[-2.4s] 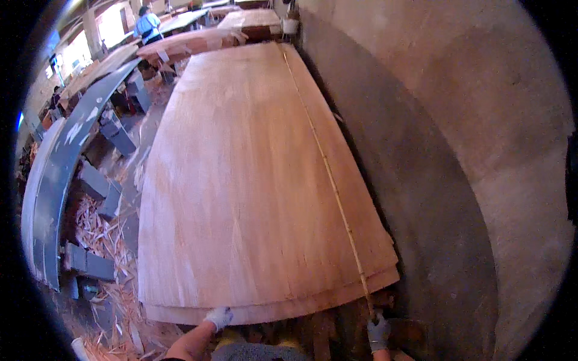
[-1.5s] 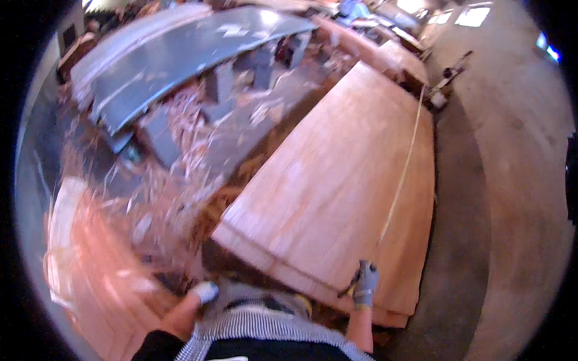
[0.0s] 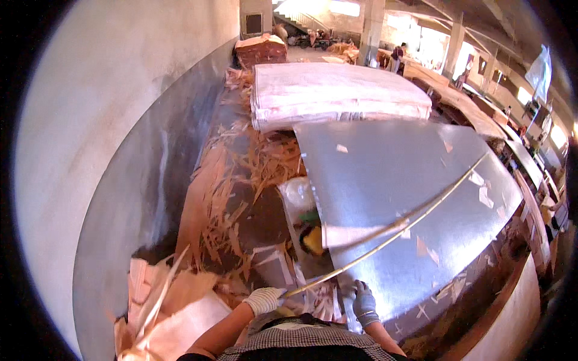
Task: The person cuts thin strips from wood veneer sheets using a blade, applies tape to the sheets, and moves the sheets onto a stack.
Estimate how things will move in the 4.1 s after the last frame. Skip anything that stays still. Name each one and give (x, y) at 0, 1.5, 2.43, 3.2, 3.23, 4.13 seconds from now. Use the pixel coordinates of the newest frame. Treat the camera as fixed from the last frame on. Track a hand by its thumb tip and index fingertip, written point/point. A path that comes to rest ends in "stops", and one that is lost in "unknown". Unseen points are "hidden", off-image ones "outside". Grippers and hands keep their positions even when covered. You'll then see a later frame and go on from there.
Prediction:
long bamboo stick: (397, 234) (255, 64) (267, 54) (292, 51) (292, 51) hidden
large cracked veneer sheet: (339, 83) (339, 83) (339, 83) (289, 69) (289, 69) (293, 76)
small black knife: hidden hidden (267, 109) (258, 89) (257, 89) hidden
left hand: (285, 300)/(285, 293) (221, 103)/(221, 106) (241, 78)/(242, 80) (267, 68)/(268, 72) (267, 67)/(268, 71) (264, 78)/(264, 81)
right hand: (356, 294)/(356, 281) (266, 129)/(270, 127) (265, 108)/(265, 110) (257, 88)/(257, 89) stops

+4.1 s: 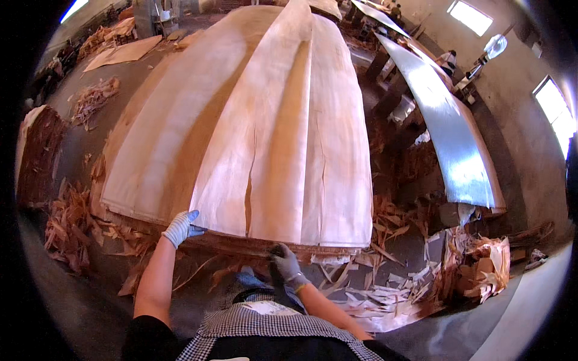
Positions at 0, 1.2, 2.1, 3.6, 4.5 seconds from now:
long bamboo stick: hidden (347, 279) hidden hidden (483, 217)
large cracked veneer sheet: (280, 135) (248, 121) (354, 148) (448, 145) (437, 136)
small black knife: hidden (336, 274) (426, 304) hidden hidden
left hand: (199, 210)/(204, 212) (187, 222)/(194, 218) (340, 256)/(337, 247) (472, 205)/(467, 199) (453, 202)/(449, 204)
right hand: (274, 255)/(277, 246) (347, 236)/(348, 240) (436, 281)/(435, 284) (491, 213)/(491, 215) (476, 230)/(475, 229)

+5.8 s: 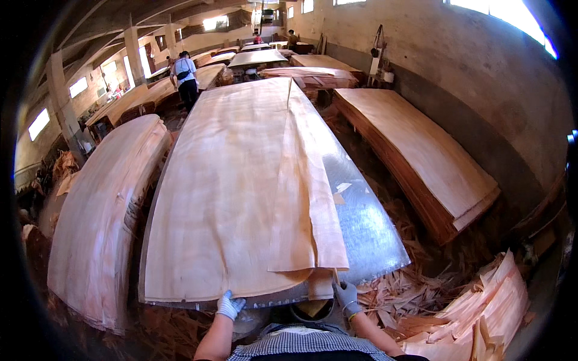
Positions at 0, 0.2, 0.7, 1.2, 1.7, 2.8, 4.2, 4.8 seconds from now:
long bamboo stick: (336, 278) (349, 272) (391, 280) (356, 194) (286, 215) (285, 217) (221, 212) (221, 212)
large cracked veneer sheet: (242, 180) (240, 179) (260, 189) (260, 203) (260, 211) (273, 211) stops
narrow flat veneer offcut: (320, 284) (320, 284) (320, 284) (320, 284) (320, 284) (350, 332) hidden hidden
left hand: (228, 289)/(232, 290) (218, 287)/(221, 288) (215, 288)/(219, 289) (216, 292)/(224, 296) (221, 293)/(226, 297) (234, 323)/(240, 326) (294, 325)/(294, 313) (290, 351)/(288, 342)
right hand: (336, 284)/(338, 285) (348, 282)/(349, 285) (399, 313)/(402, 316) (400, 318)/(405, 320) (315, 335)/(318, 338) (355, 358)/(359, 357) outside (475, 349)/(470, 347)

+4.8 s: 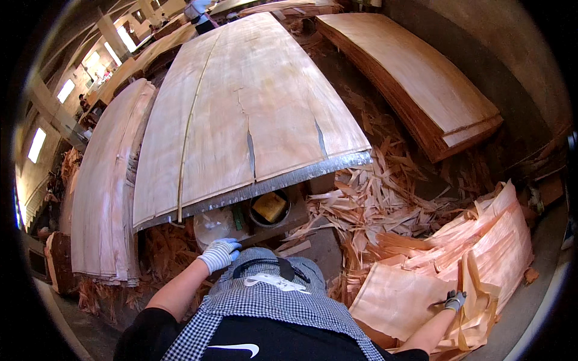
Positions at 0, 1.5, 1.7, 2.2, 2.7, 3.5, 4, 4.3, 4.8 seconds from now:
small black knife: hidden (261, 214) (254, 215) (273, 162) (348, 114) (349, 145) (323, 148) (319, 143) (307, 142)
curled veneer patch piece: (473, 298) (219, 166) (222, 161) (248, 142) (297, 110) (313, 138) (308, 131) (303, 127) (301, 126)
left hand: (235, 255)/(236, 247) (224, 174)/(235, 176) (226, 173)/(239, 174) (252, 160)/(263, 167) (289, 125)/(290, 128) unknown
right hand: (465, 291)/(459, 288) (259, 206)/(261, 201) (251, 192)/(252, 197) (260, 168)/(263, 163) (336, 121)/(343, 117) (341, 150)/(349, 150) (322, 147)/(327, 154) (316, 145)/(322, 149) (310, 148)/(315, 149)

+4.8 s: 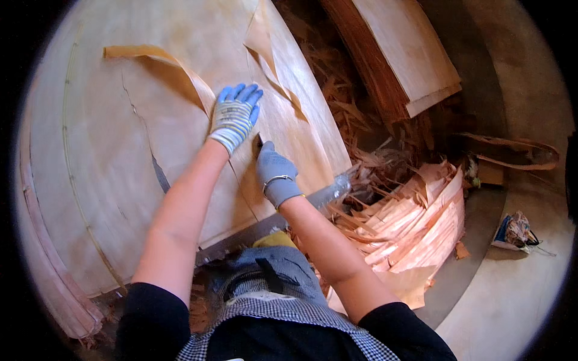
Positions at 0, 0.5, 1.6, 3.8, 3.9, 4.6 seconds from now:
small black knife: (260, 142) (302, 165) (320, 113) (98, 289) (101, 281) (209, 193)
curled veneer patch piece: (257, 131) (257, 131) (243, 137) (145, 139) (145, 139) (161, 166)
thin veneer strip: hidden hidden (302, 140) (72, 273) (80, 286) (73, 249)
left hand: (259, 111)/(262, 91) (264, 118)/(261, 91) (263, 121)/(256, 86) (165, 161)/(162, 150) (159, 160)/(156, 149) (164, 162)/(156, 140)
right hand: (268, 157)/(273, 154) (304, 175)/(307, 169) (311, 133)/(308, 125) (90, 222)/(85, 206) (105, 236)/(97, 222) (206, 204)/(215, 199)

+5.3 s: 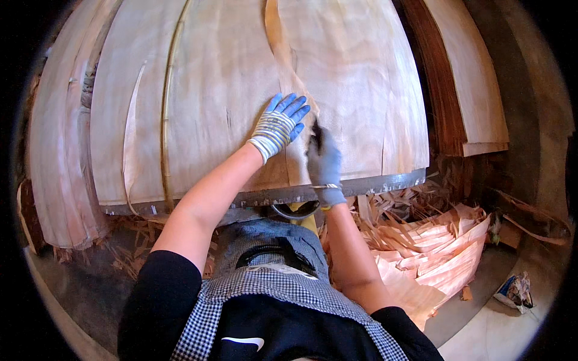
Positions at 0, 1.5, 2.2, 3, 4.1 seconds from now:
small black knife: (317, 132) (324, 132) (308, 114) (285, 139) (307, 110)
curled veneer patch piece: (291, 86) (291, 70) (290, 71) hidden (107, 240)
left hand: (299, 125)/(308, 107) (294, 92)/(288, 59) (293, 93)/(288, 59) unknown
right hand: (312, 139)/(316, 132) (324, 140)/(329, 136) (313, 128)/(318, 127) (295, 147)/(295, 140) (302, 124)/(303, 122)

